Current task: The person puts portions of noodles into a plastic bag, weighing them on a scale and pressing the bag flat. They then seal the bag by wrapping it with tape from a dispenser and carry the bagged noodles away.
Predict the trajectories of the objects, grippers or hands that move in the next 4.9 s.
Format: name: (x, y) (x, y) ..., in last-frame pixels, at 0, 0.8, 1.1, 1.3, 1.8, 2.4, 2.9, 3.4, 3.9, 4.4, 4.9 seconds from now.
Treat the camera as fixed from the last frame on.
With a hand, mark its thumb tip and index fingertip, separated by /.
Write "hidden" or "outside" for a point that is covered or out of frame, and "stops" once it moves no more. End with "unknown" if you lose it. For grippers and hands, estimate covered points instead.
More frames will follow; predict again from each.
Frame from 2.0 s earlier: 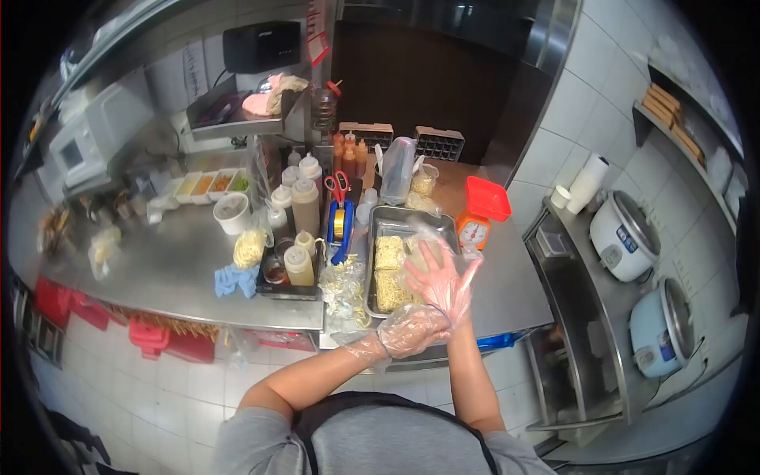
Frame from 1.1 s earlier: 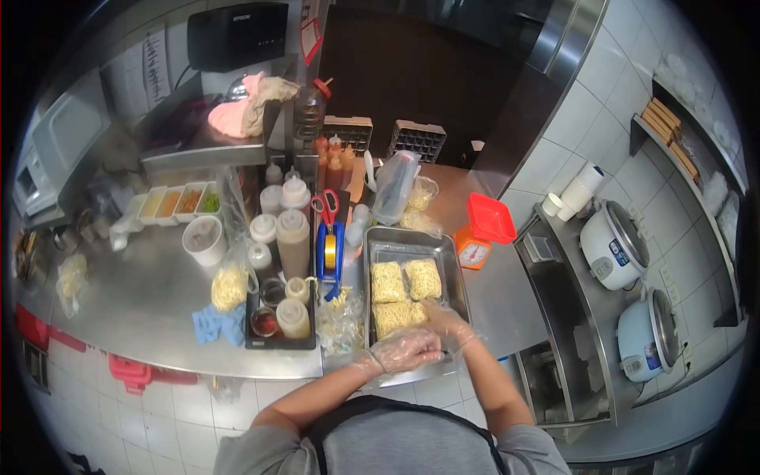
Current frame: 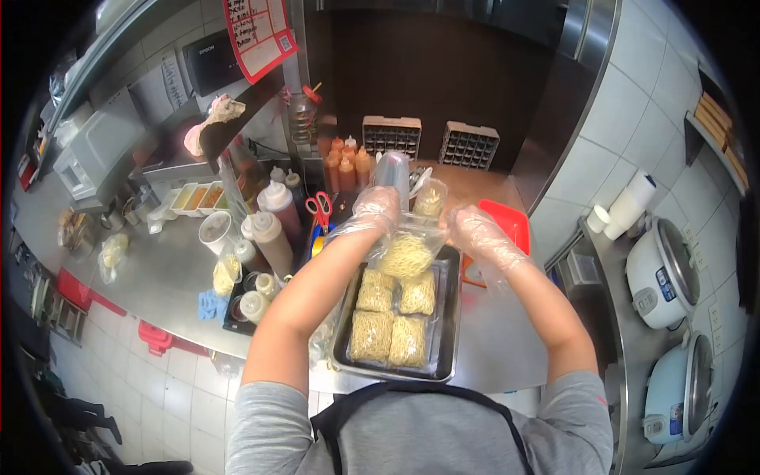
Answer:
small clear bag of yellow noodles: (406, 253) (393, 283) (390, 284) (391, 294) (406, 293) (397, 298) (389, 308) (375, 306) (378, 297) (365, 316) (365, 316)
small clear bag of yellow noodles: (430, 199) (430, 199) (430, 199) (430, 199) (430, 199) (430, 199) (430, 199) (430, 199) (430, 199) (429, 211) (407, 274)
left hand: (390, 209)/(387, 205) (380, 268)/(375, 250) (378, 266)/(378, 266) (376, 279)/(376, 282) (390, 281)/(391, 297) (379, 252)/(384, 279) (355, 278)/(394, 279) (363, 265)/(366, 274) (396, 310)/(377, 283) (389, 297)/(369, 268) (413, 244)/(417, 217)
right hand: (452, 228)/(457, 227) (413, 271)/(406, 267) (410, 271)/(406, 271) (404, 285)/(402, 291) (421, 285)/(410, 276) (392, 298)/(388, 277) (395, 292)/(409, 262) (384, 289)/(376, 284) (410, 238)/(419, 220) (437, 195)/(435, 196) (424, 231)/(418, 231)

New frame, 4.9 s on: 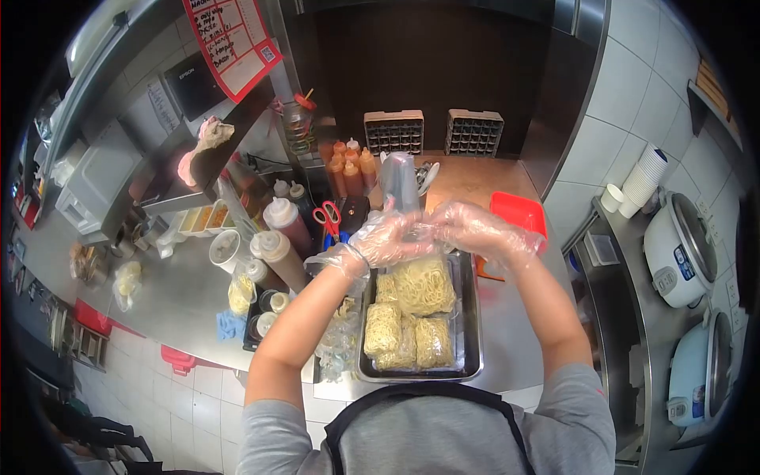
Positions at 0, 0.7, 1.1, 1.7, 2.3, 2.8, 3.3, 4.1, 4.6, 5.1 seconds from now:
small clear bag of yellow noodles: (423, 283) (423, 297) (425, 294) (430, 290) (429, 262) (415, 283) (389, 293) (425, 293) stops
small clear bag of yellow noodles: (241, 294) (241, 294) (241, 294) (241, 294) (241, 294) (241, 294) (241, 294) (237, 300) (225, 277) (315, 324)
left hand: (427, 251)/(428, 222) (408, 282)/(393, 276) (413, 275)/(403, 249) (414, 276)/(410, 252) (437, 271)/(425, 258) (399, 251)/(408, 260) (398, 261)/(392, 256) (234, 277)/(208, 274) (185, 269)/(189, 274) (226, 272)/(225, 282)
right hand: (436, 237)/(431, 238) (439, 301)/(442, 264) (432, 273)/(434, 270) (437, 268)/(439, 276) (453, 267)/(434, 261) (417, 284)/(411, 271) (395, 292)/(390, 267) (433, 284)/(444, 265) (403, 281)/(403, 240) (298, 306)/(304, 294)

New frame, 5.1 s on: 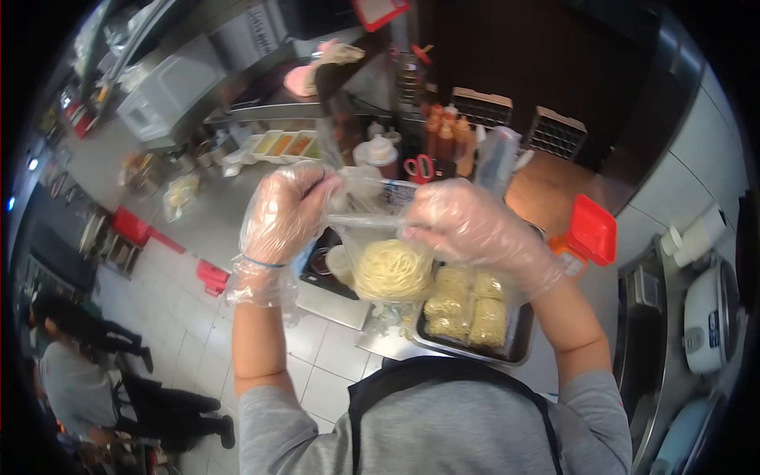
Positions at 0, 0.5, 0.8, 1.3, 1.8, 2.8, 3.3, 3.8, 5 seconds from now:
small clear bag of yellow noodles: (392, 268) (483, 268) (476, 271) (476, 276) (480, 284) (470, 273) (488, 279) (478, 312) (493, 310)
left hand: (339, 183)/(331, 194) (463, 228)/(456, 228) (473, 222)/(468, 208) (467, 259)/(467, 261) (486, 288)/(491, 261) (458, 219)/(452, 250) (492, 231)/(477, 203) (481, 294)/(484, 264) (450, 280)/(441, 258)
right hand: (412, 237)/(420, 227) (513, 264)/(519, 233) (487, 271)/(485, 255) (495, 268)/(494, 271) (490, 258)/(489, 270) (468, 288)/(469, 253) (508, 253)/(497, 235) (487, 297)/(502, 281) (528, 314)/(540, 289)

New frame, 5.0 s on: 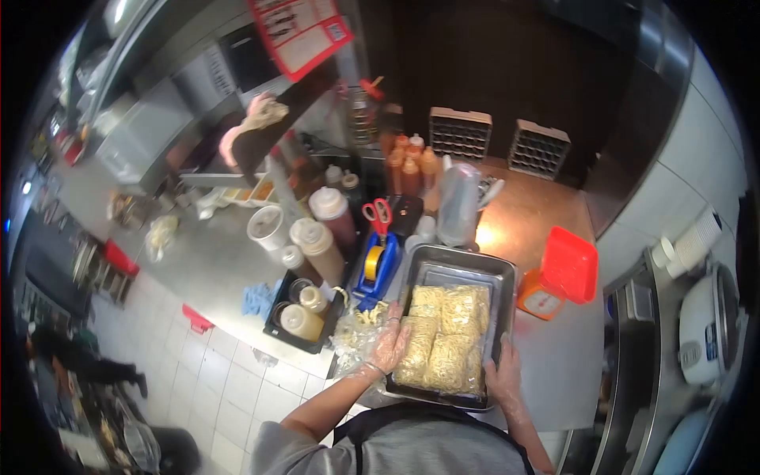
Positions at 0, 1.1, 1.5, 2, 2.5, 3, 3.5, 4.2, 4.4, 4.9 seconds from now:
large clear plastic bag: hidden hidden (159, 240) (201, 299) (542, 351) (562, 367) (572, 351) (577, 335) (575, 336) (567, 338)
orange kitchen scale with red tray: (557, 277) (557, 277) (557, 277) (548, 250) (564, 238) (551, 234) stops
left hand: (409, 331)/(400, 308) (209, 163)/(210, 163) (109, 276)/(109, 267) (168, 324)/(168, 304) (550, 280)/(565, 288) (567, 281)/(573, 293) (568, 289)/(556, 280) (599, 365)/(584, 372) (591, 379)/(577, 391) (549, 382)/(546, 376)
right hand: (495, 361)/(508, 334) (503, 361)/(503, 339) (536, 337)/(556, 333) (536, 280)/(558, 273) (551, 373)/(562, 340) (625, 393)/(633, 378) (557, 356)/(563, 336) (608, 322)/(592, 307) (603, 317)/(586, 304) (576, 309)/(564, 302)

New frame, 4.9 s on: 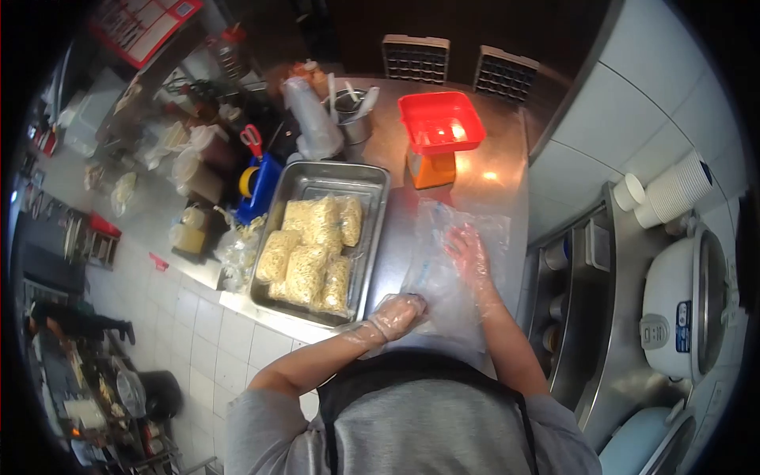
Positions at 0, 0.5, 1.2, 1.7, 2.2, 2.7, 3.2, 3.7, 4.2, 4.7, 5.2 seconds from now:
small clear bag of yellow noodles: (323, 223) (323, 223) (323, 223) (323, 223) (323, 223) (323, 223) (323, 223) (323, 223) (323, 223) (323, 223) (348, 219)
small clear bag of yellow noodles: (350, 221) (348, 216) (356, 202) (451, 363) (466, 329) (497, 265) (449, 295) (416, 307) stops
large clear plastic bag: (457, 267) (452, 260) (441, 267) (459, 295) (444, 302) (477, 270) (454, 304) (461, 307) (454, 303) (447, 299) (453, 320)
left hand: (423, 317)/(420, 309) (409, 335)/(418, 331) (417, 327)/(427, 323) (444, 288)/(457, 285) (466, 312)/(489, 306) (466, 333)/(501, 320) (480, 261)/(483, 226) (506, 271)/(505, 269) (453, 260)/(454, 246) (397, 210)/(391, 194) (357, 217)/(340, 208)
right hand: (475, 233)/(464, 224) (321, 226)/(350, 210) (357, 198)/(356, 187) (471, 360)/(454, 323) (494, 305)/(480, 287) (501, 257)/(495, 244) (446, 291)/(457, 263) (418, 302)/(415, 287) (431, 301)/(426, 280) (463, 322)/(467, 303) (526, 311)/(529, 300)

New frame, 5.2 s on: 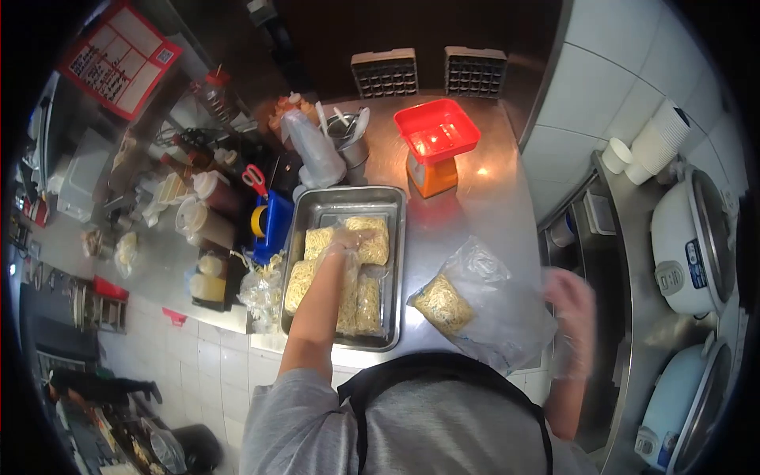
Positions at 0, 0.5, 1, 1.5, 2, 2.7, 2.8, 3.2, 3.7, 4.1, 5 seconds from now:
small clear bag of yellow noodles: (366, 240) (407, 249) (484, 273) (468, 287) (477, 279) (484, 209) (505, 214) (590, 311) (540, 368) (521, 354) (497, 292)
left hand: (374, 236)/(355, 231) (411, 262)/(394, 218) (483, 275)/(487, 246) (468, 253)/(467, 259) (468, 285)/(480, 268) (503, 221)/(498, 200) (520, 219)/(515, 204) (574, 329)/(576, 295) (530, 348)/(533, 341) (526, 341)/(532, 325) (539, 342)/(560, 325)
right hand: (555, 284)/(555, 275) (428, 238)/(406, 232) (475, 248)/(491, 244) (476, 284)/(479, 277) (489, 258)/(491, 268) (508, 237)/(523, 205) (525, 237)/(536, 198) (606, 313)/(616, 297) (541, 381)/(559, 351) (524, 342)/(513, 322) (511, 310)/(505, 295)

